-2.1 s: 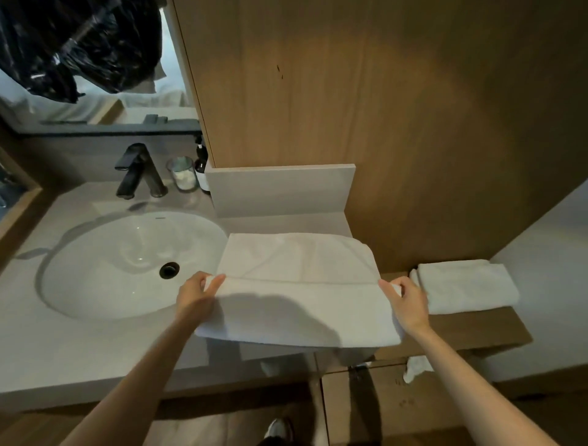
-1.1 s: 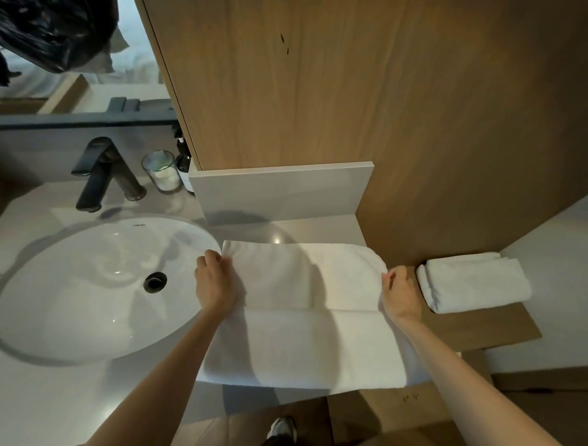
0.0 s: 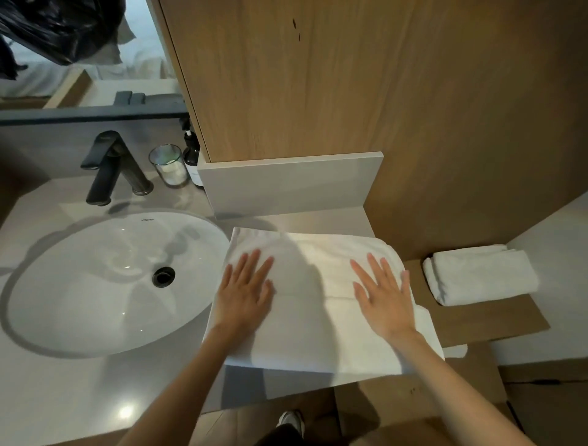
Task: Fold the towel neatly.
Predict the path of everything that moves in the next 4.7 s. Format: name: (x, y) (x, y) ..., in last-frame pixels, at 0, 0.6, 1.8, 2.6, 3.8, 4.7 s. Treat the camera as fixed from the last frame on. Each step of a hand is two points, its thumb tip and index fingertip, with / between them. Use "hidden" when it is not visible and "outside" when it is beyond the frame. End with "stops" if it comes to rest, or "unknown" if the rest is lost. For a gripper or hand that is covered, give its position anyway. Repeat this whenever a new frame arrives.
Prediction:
white hand towel: (314, 302) (317, 301) (316, 307) (316, 335) (307, 293) (302, 289)
left hand: (268, 281)/(268, 256) (235, 307)/(212, 295) (301, 347)/(291, 308) (228, 418)/(255, 370) (212, 272)/(207, 278) (289, 289)/(286, 261)
right hand: (359, 283)/(356, 259) (412, 319)/(429, 328) (328, 347)/(329, 312) (404, 386)/(376, 356) (398, 263)/(401, 268) (396, 255)/(396, 251)

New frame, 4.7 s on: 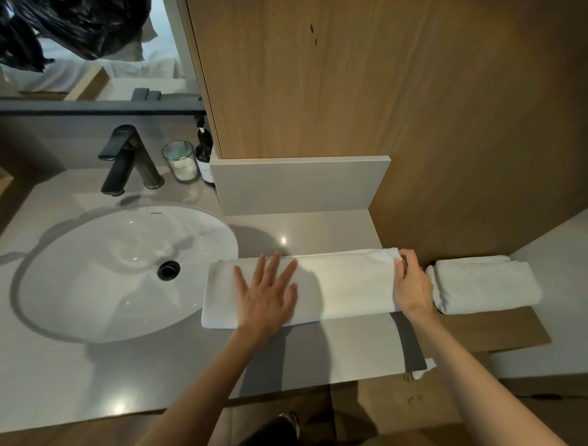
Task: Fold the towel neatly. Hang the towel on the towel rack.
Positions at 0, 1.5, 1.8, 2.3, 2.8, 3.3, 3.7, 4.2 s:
white hand towel: (305, 287) (305, 293) (326, 300) outside hidden hidden hidden hidden
left hand: (293, 285)/(291, 259) (254, 298)/(247, 272) (282, 298)/(267, 269) outside unknown
right hand: (399, 258)/(400, 254) (364, 280)/(392, 254) (394, 273)/(421, 238) outside unknown

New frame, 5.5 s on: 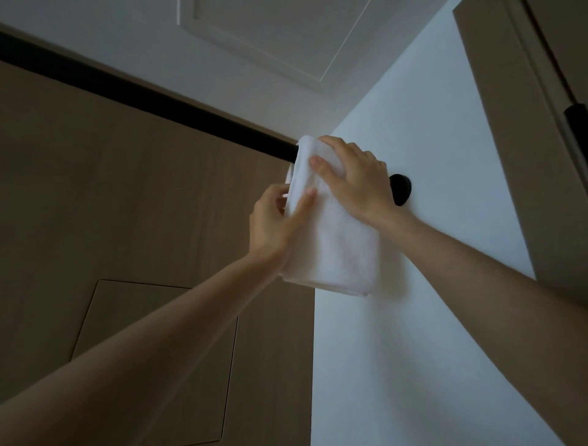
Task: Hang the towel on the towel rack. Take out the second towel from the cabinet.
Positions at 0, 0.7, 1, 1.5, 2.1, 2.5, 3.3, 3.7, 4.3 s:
white hand towel: (333, 219) (333, 218) (328, 213) (336, 206) (376, 210) (373, 216) hidden hidden hidden
left hand: (310, 186)/(297, 188) (307, 199)/(299, 178) (293, 204)/(298, 191) (310, 238)/(306, 198) (349, 228)/(351, 205) (327, 247)/(325, 222) unknown
right hand: (316, 156)/(320, 138) (317, 169)/(314, 130) (292, 212)/(292, 171) (303, 233)/(307, 168) (356, 234)/(363, 189) (343, 280)/(350, 228) outside unknown

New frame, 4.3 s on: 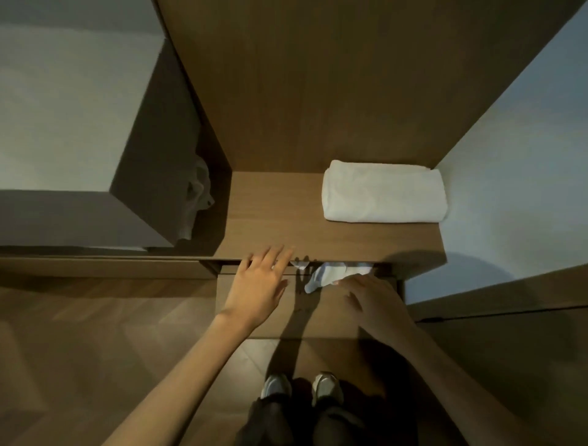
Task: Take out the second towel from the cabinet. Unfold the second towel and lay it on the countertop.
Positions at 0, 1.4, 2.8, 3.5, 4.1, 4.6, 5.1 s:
white hand towel: (333, 274) (335, 284) (324, 288) (339, 292) (411, 201) (462, 202) (459, 281)
left hand: (288, 276)/(292, 241) (321, 310)/(318, 280) (309, 302)/(316, 293) (304, 291)/(322, 275) (288, 151)/(335, 91) outside outside
right hand: (345, 292)/(337, 282) (335, 296)/(330, 291) (348, 286)/(343, 276) (376, 282)/(374, 276) (515, 181)/(512, 163) (584, 36)/(523, 32) (509, 110)/(515, 123)

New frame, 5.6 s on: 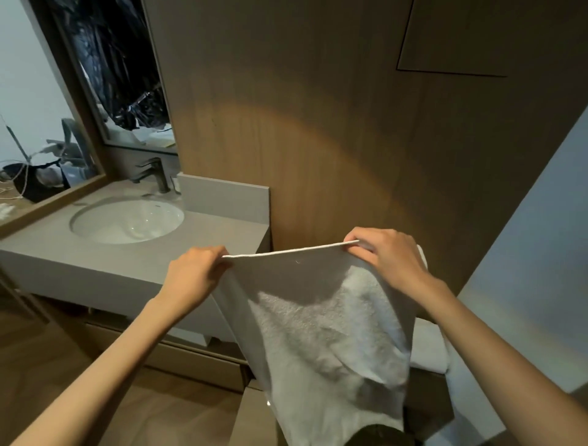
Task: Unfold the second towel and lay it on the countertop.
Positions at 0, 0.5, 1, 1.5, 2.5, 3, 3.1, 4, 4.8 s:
white hand towel: (326, 340) (182, 298) (156, 260) (193, 178) (184, 201) (183, 252) (187, 255) (195, 240) (186, 222)
left hand: (226, 262)/(225, 261) (134, 205)/(145, 206) (108, 154)/(114, 157) (153, 86)/(158, 90) (167, 141)/(174, 145) (158, 255)/(165, 265) (154, 269)/(170, 270) (172, 249)/(176, 232) (162, 224)/(162, 219)
right hand: (345, 245)/(345, 245) (260, 248)/(279, 247) (218, 196)/(230, 197) (252, 112)/(258, 108) (237, 161)/(237, 160) (207, 267)/(212, 267) (209, 279)/(213, 273) (191, 242)/(196, 230) (181, 213)/(187, 215)

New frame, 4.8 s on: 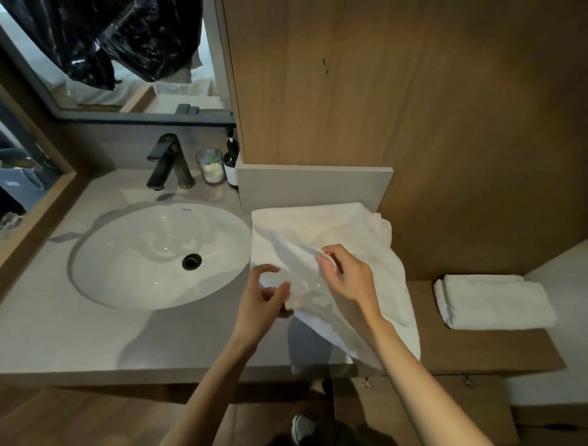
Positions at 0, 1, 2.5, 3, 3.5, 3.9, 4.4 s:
white hand towel: (331, 271) (348, 266) outside outside outside (371, 423) (323, 333)
left hand: (289, 283)/(282, 273) (322, 283)/(322, 277) (380, 407)/(386, 405) outside outside (247, 368)/(231, 362) (238, 242)/(233, 246)
right hand: (318, 258)/(317, 254) (346, 288)/(339, 276) outside outside outside (523, 361)/(509, 355) (440, 258)/(436, 252)

